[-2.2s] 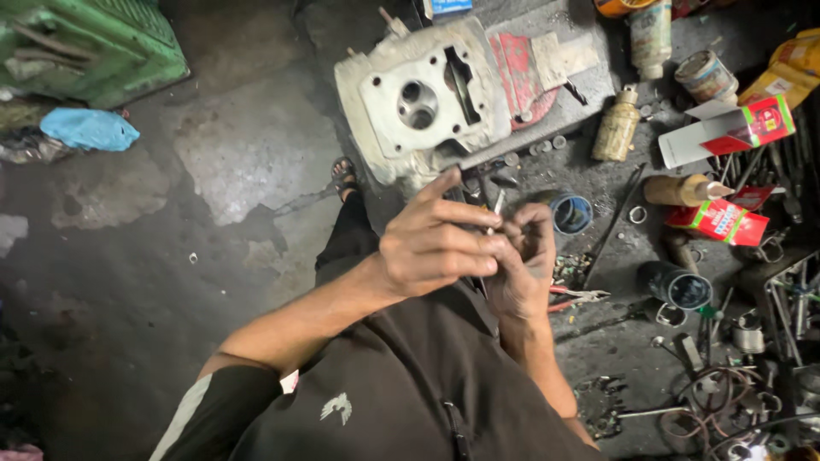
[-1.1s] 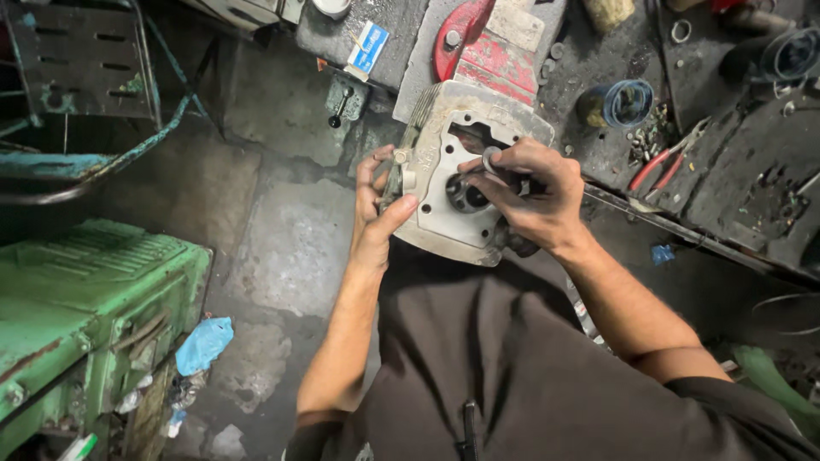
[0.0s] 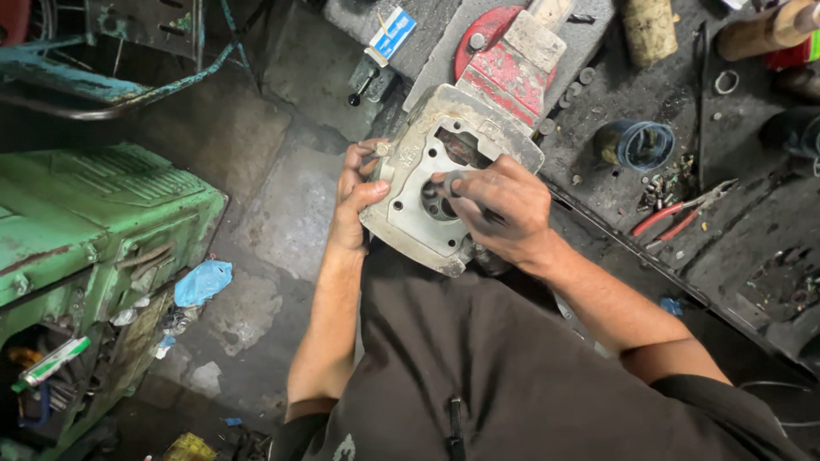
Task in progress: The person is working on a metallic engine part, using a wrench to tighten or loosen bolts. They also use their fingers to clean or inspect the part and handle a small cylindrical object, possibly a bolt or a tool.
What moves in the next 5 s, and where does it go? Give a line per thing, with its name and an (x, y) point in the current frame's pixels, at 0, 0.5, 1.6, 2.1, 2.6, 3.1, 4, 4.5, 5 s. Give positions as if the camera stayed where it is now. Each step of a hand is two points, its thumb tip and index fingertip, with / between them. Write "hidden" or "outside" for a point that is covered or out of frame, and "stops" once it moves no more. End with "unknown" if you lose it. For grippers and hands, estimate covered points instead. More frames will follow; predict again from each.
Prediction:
metal engine valve: (452, 187) (455, 209) (438, 194) hidden hidden hidden hidden hidden hidden
left hand: (381, 189)/(382, 144) (382, 182)/(382, 139) (388, 175)/(394, 138) (382, 180)/(389, 139) (374, 179)/(385, 142) (373, 173)/(384, 130) (363, 115)/(385, 90) (443, 51)/(442, 22) (461, 31)/(444, 9)
right hand: (451, 194)/(461, 190) (470, 234)/(465, 213) (464, 225)/(442, 191) (458, 218)/(443, 193) (440, 220)/(440, 195) (413, 232)/(442, 205) (414, 219)/(437, 191) (416, 215)/(423, 176) (588, 262)/(582, 238)

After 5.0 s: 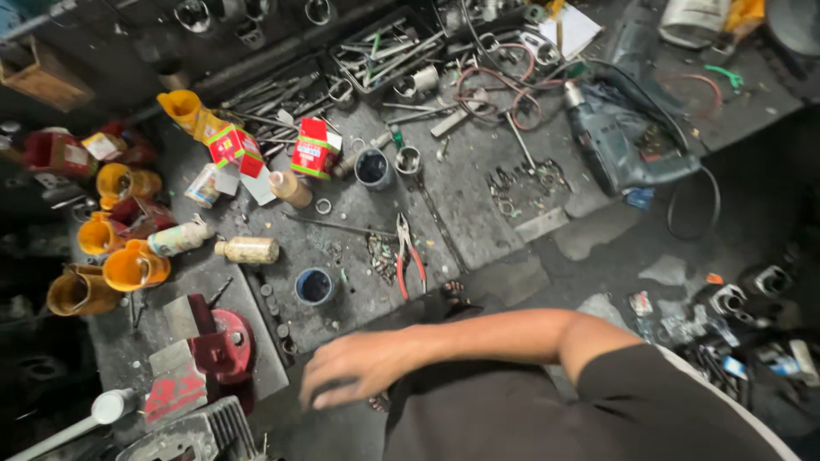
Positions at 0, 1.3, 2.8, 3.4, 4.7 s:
short black rubber hose: hidden (370, 243) outside hidden outside
small round white tin: (111, 407) (111, 407) (111, 407) (111, 407) (179, 304)
left hand: (175, 371)/(163, 370) outside (193, 425)/(224, 419) outside (188, 321)/(170, 283)
right hand: (320, 409)/(302, 401) (366, 240)/(364, 216) outside outside outside

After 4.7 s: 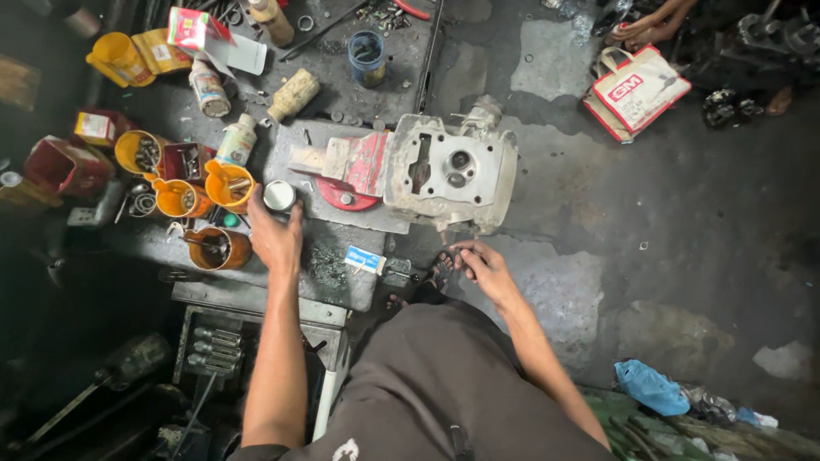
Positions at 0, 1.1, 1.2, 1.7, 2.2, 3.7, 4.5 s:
left hand: (299, 200)/(255, 181) (440, 248)/(487, 167) (438, 244)/(486, 167) (437, 229)/(480, 168) (434, 247)/(480, 174) (399, 263)/(403, 241) (304, 234)/(267, 200)
right hand: (460, 251)/(449, 248) (452, 227)/(455, 215) (454, 228)/(458, 215) (430, 238)/(444, 217) (435, 233)/(447, 214) (459, 216)/(457, 211) (464, 226)/(460, 229)

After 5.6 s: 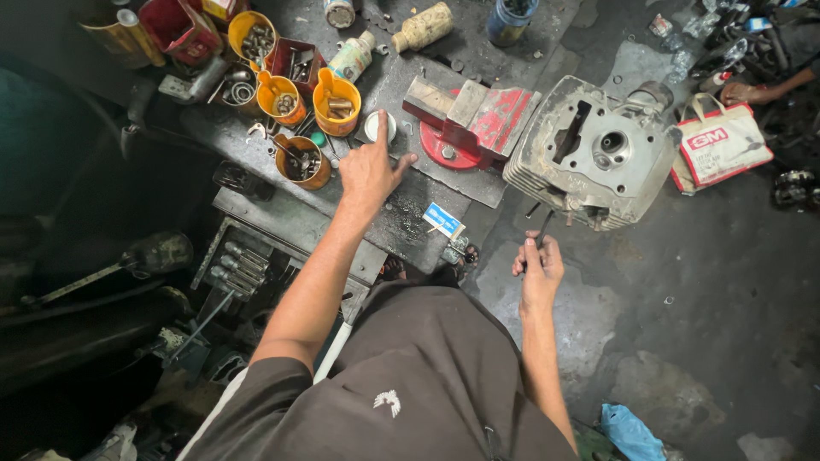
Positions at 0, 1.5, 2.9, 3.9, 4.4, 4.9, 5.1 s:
left hand: (419, 155)/(375, 100) (418, 169)/(389, 129) (481, 177)/(476, 104) (547, 201)/(532, 180) (413, 169)/(376, 125) (405, 168)/(360, 125) (404, 172)/(359, 129)
right hand: (529, 239)/(529, 236) (533, 224)/(525, 225) (530, 220)/(529, 209) (533, 223)/(528, 213) (527, 223)/(518, 221) (528, 225)/(519, 227) (526, 229)/(518, 231)

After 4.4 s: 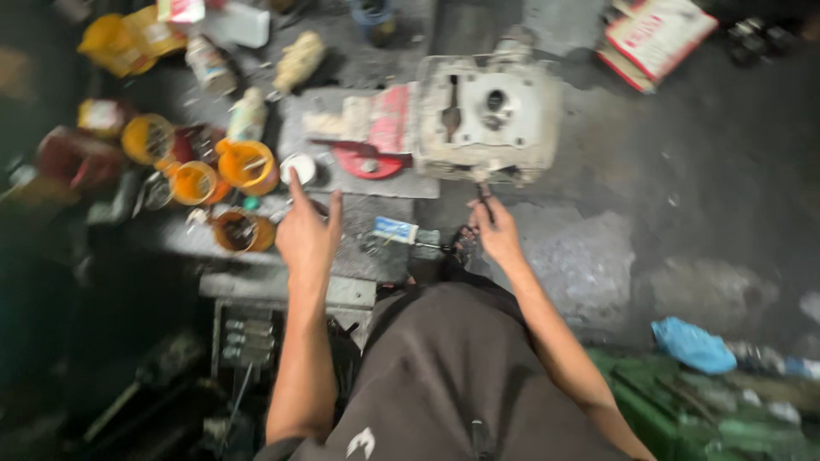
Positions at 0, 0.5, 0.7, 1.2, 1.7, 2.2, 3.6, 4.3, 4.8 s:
short black rubber hose: (486, 205) (486, 199) (487, 200) (487, 199) (486, 199) (484, 199) (506, 207) (510, 194) (500, 194)
left hand: (341, 194)/(290, 168) (341, 192)/(283, 171) (342, 196)/(283, 175) (322, 184)/(255, 165) (339, 186)/(287, 146) (336, 187)/(291, 146) (495, 180)/(482, 142) (483, 220)/(469, 194) (466, 258)/(469, 250)
right hand: (473, 196)/(465, 197) (474, 197)/(469, 202) (475, 201)/(470, 206) (475, 202)/(471, 206) (474, 199)/(470, 205) (471, 200)/(466, 204) (491, 194)/(485, 200) (494, 179)/(489, 172) (584, 187)/(601, 177)

